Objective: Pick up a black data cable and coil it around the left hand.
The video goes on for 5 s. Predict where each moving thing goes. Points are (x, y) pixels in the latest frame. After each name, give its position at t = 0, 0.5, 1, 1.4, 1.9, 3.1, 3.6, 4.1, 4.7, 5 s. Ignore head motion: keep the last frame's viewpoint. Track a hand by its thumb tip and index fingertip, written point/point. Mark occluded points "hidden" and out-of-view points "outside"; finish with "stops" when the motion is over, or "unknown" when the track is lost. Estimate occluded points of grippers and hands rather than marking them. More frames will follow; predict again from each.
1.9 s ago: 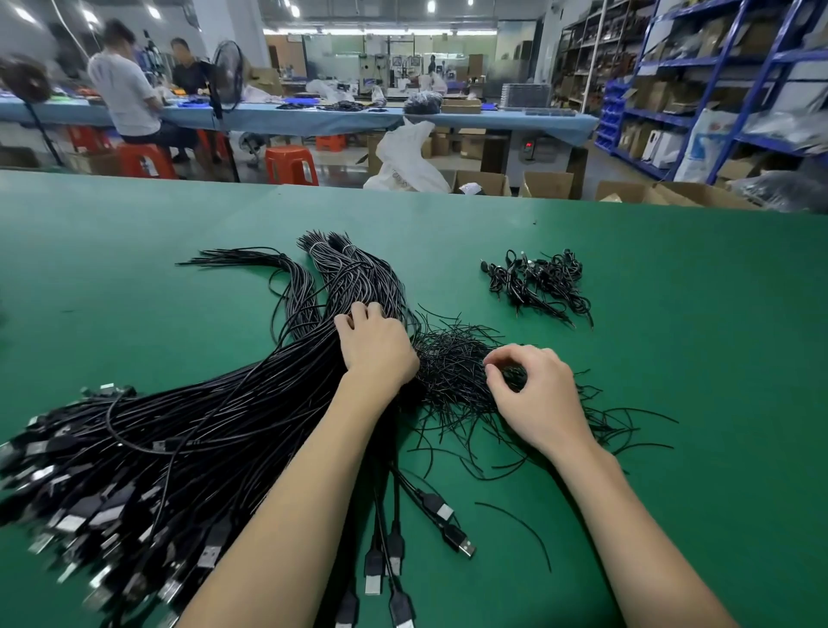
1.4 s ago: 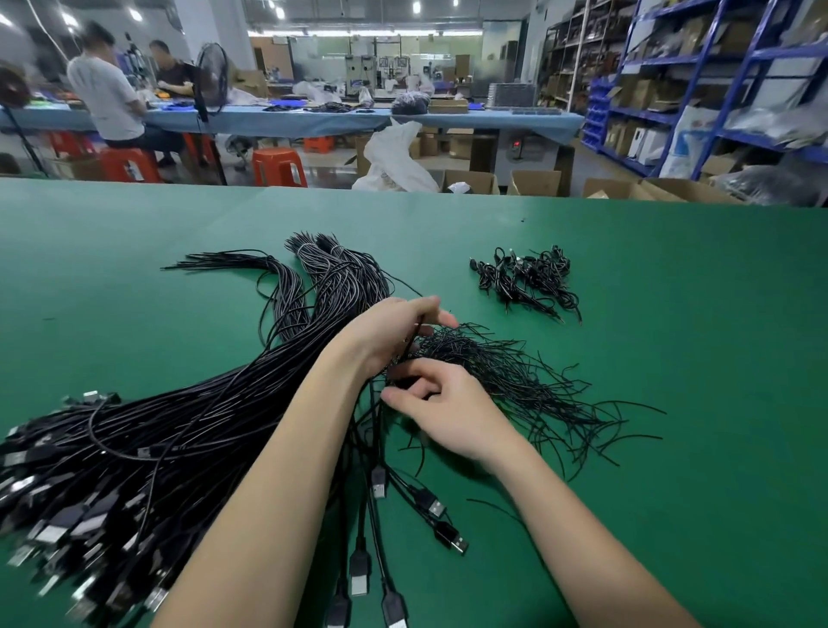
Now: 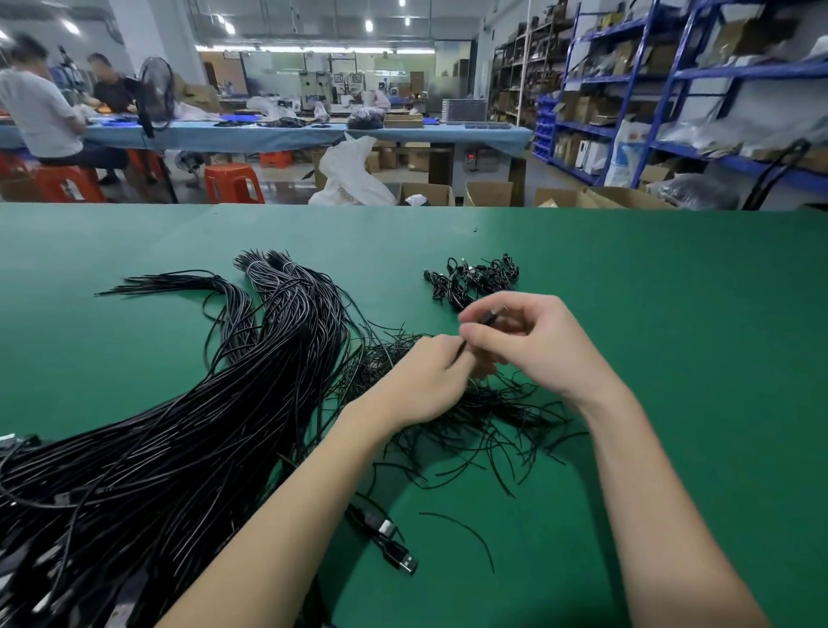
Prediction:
black USB data cable: (466, 341) (422, 337) (428, 334) (404, 323) (383, 338) (406, 343) (387, 325) (398, 356) (394, 334) (376, 314)
left hand: (480, 340)/(485, 379) (422, 265)/(474, 275) (441, 256)/(509, 293) (379, 231)/(470, 259) (365, 240)/(451, 258) (427, 296)/(472, 330) (390, 263)/(423, 247) (434, 319)/(458, 385) (417, 296)/(433, 313) (364, 267)/(409, 269)
right hand: (462, 331)/(462, 320) (407, 360)/(397, 355) (420, 350)/(408, 360) (424, 339)/(428, 365) (401, 360)/(408, 393) unknown

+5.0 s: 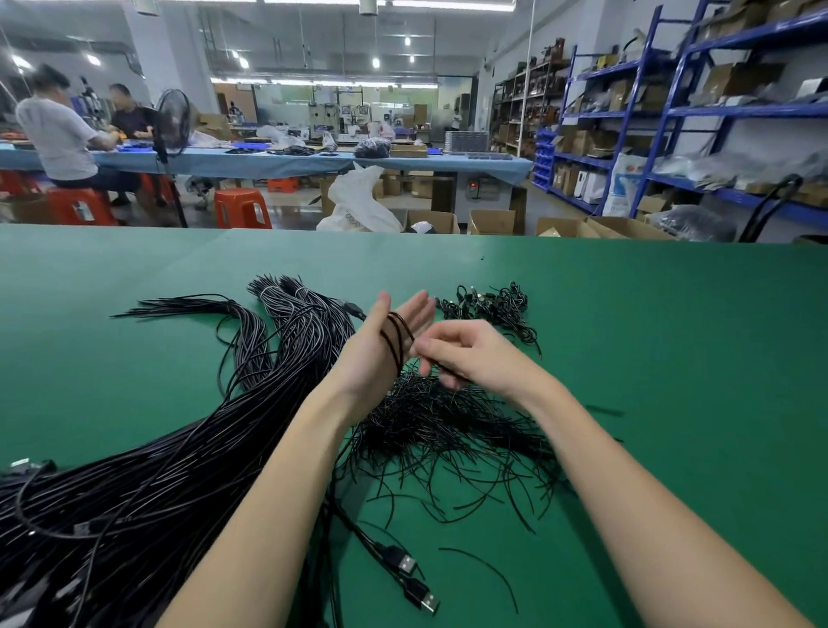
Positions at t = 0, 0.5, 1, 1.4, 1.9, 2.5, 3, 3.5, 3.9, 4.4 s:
black USB data cable: (397, 342) (430, 395) (411, 361) (414, 355) (426, 348) (439, 373) (470, 375) (473, 381) (472, 371) (466, 377)
left hand: (386, 296)/(429, 298) (464, 347)/(493, 412) (418, 314)/(454, 339) (406, 305)/(455, 323) (451, 343)/(474, 340) (470, 361)/(471, 389) (481, 405)/(478, 423) (491, 375)/(483, 409) (467, 344)/(494, 366) (463, 352)/(476, 364)
right hand: (415, 342)/(413, 356) (447, 377)/(465, 388) (454, 327)/(437, 330) (428, 381)/(429, 379) (430, 382)/(436, 401) (469, 355)/(486, 359) (440, 364)/(462, 384) (464, 331)/(471, 365) (486, 336)/(463, 343) (467, 356)/(460, 351)

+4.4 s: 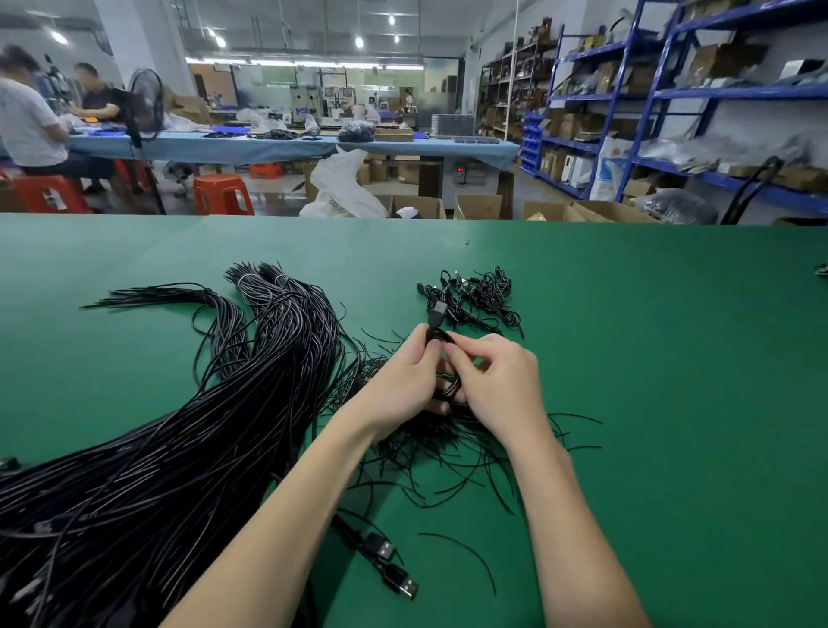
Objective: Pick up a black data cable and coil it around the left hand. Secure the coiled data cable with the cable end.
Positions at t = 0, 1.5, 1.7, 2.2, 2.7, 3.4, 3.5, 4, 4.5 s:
black USB data cable: (445, 363) (451, 372) (462, 372) (462, 371) (459, 364) (459, 353) (460, 352) (425, 336) (437, 340)
thin black twist tie: hidden hidden hidden hidden hidden hidden hidden (459, 400) (438, 347)
left hand: (441, 337)/(455, 349) (465, 364)/(466, 385) (469, 361)/(468, 388) (462, 377)/(490, 386) (459, 350)/(473, 361) (460, 361)/(461, 362) (457, 359)/(458, 355) (424, 344)/(423, 341) (434, 348)/(433, 346)
right hand: (445, 341)/(439, 336) (451, 334)/(445, 363) (446, 347)/(450, 372) (469, 344)/(461, 355) (472, 340)/(463, 347) (460, 327)/(455, 334) (459, 323)/(456, 333) (458, 393)/(463, 397) (450, 357)/(439, 348)

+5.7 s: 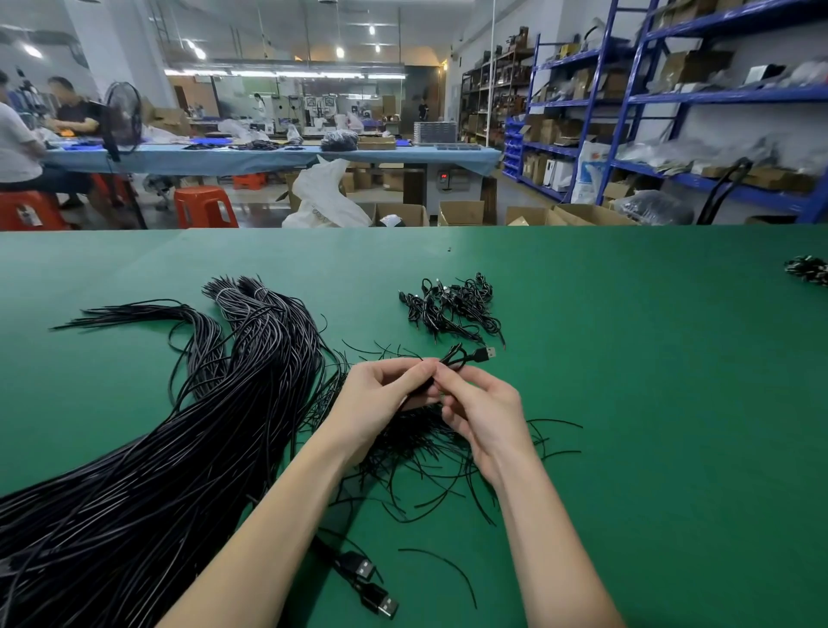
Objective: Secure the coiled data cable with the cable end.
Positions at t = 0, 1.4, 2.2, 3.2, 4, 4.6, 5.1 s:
black USB data cable: (442, 368) (432, 413) (420, 369) (417, 372) (415, 368) (412, 372) (404, 368)
thin black twist tie: (435, 373) (438, 417) (433, 364) (422, 370) (421, 370) (418, 375) (413, 373)
left hand: (435, 364)/(445, 367) (441, 428)/(440, 417) (430, 375)/(426, 350) (424, 375)/(431, 379) (423, 369)/(421, 371) (419, 376)/(422, 376) (414, 366)/(416, 369)
right hand: (431, 370)/(431, 373) (445, 407)/(447, 416) (434, 368)/(433, 365) (425, 372)/(426, 370) (426, 365)/(430, 370) (425, 374)/(422, 387) (420, 382)/(417, 380)

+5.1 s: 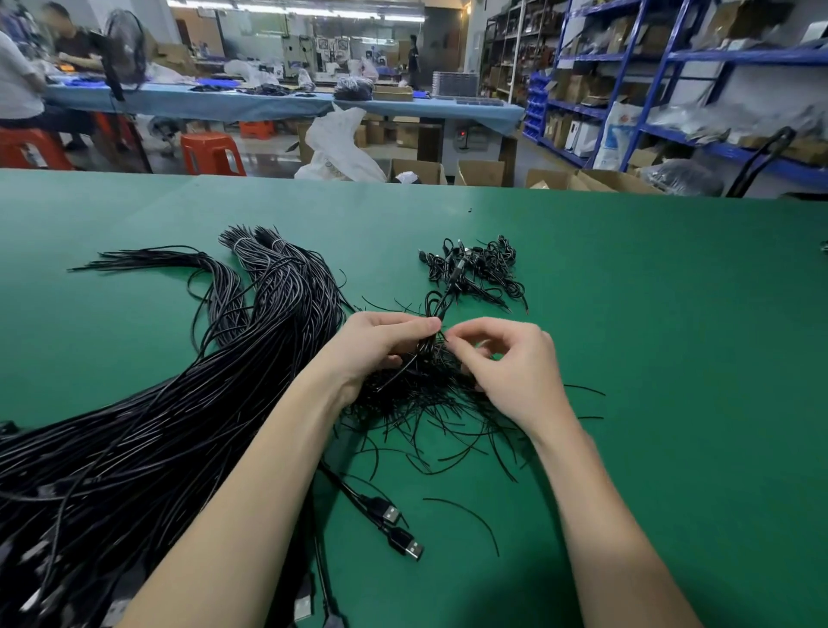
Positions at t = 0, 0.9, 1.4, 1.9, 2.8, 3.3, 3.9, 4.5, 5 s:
black USB data cable: (432, 326) (430, 321) (444, 326) (445, 322) (437, 333) (430, 343) (439, 334) (441, 325) (433, 336)
left hand: (445, 324)/(444, 328) (442, 323)/(446, 332) (447, 331)/(446, 341) (451, 324)/(449, 333) (449, 331)/(435, 342) (443, 334)/(442, 348) (446, 330)/(445, 339) (444, 321)/(443, 329) (444, 330)/(429, 348)
right hand: (448, 341)/(445, 339) (454, 344)/(446, 329) (439, 339)/(447, 348) (451, 327)/(455, 326) (448, 335)/(443, 340) (440, 356)/(441, 339) (441, 341)/(439, 347) (438, 337)/(436, 347) (440, 344)/(445, 348)

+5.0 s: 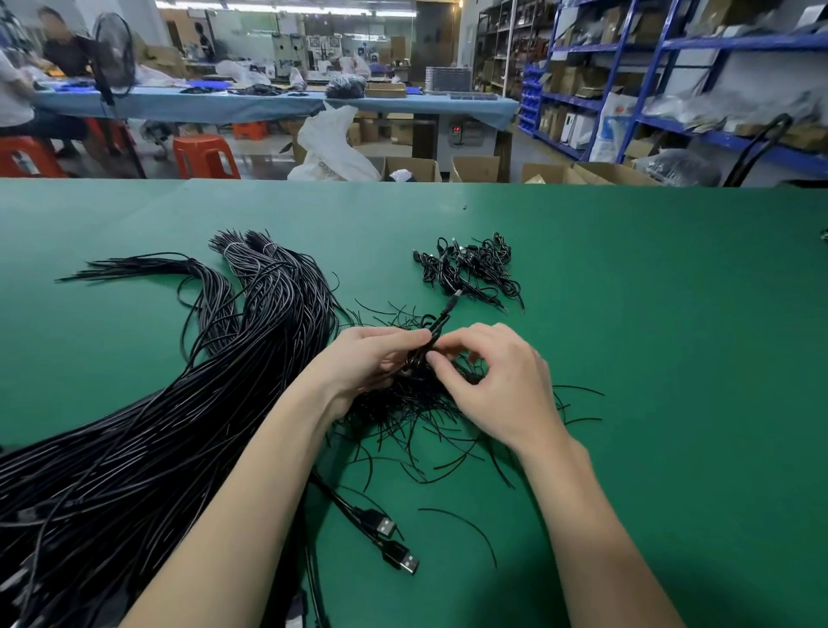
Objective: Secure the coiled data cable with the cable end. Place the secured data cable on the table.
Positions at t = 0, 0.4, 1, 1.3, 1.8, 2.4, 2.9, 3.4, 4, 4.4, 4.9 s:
black USB data cable: (426, 342) (444, 335) (448, 331) (441, 327) (443, 327) (476, 265) (470, 272) stops
thin black twist tie: (430, 344) (446, 342) (448, 339) (444, 336) (441, 333) hidden hidden hidden hidden hidden hidden
left hand: (436, 335)/(422, 353) (443, 342)/(435, 337) (446, 340)/(439, 330) (443, 331)/(435, 328) (434, 325)/(438, 322) (426, 323)/(434, 323) (426, 322)/(437, 325) (427, 322)/(435, 327) (420, 323)/(426, 330) (337, 350)/(324, 345) (357, 344)/(335, 351)
right hand: (433, 350)/(439, 353) (449, 339)/(448, 358) (443, 340)/(442, 356) (447, 341)/(443, 352) (443, 337)/(444, 329) (482, 268)/(489, 258) (471, 309)/(481, 282) (473, 316)/(468, 308) (450, 351)/(436, 342) (438, 354)/(427, 350) (440, 353)/(426, 349)

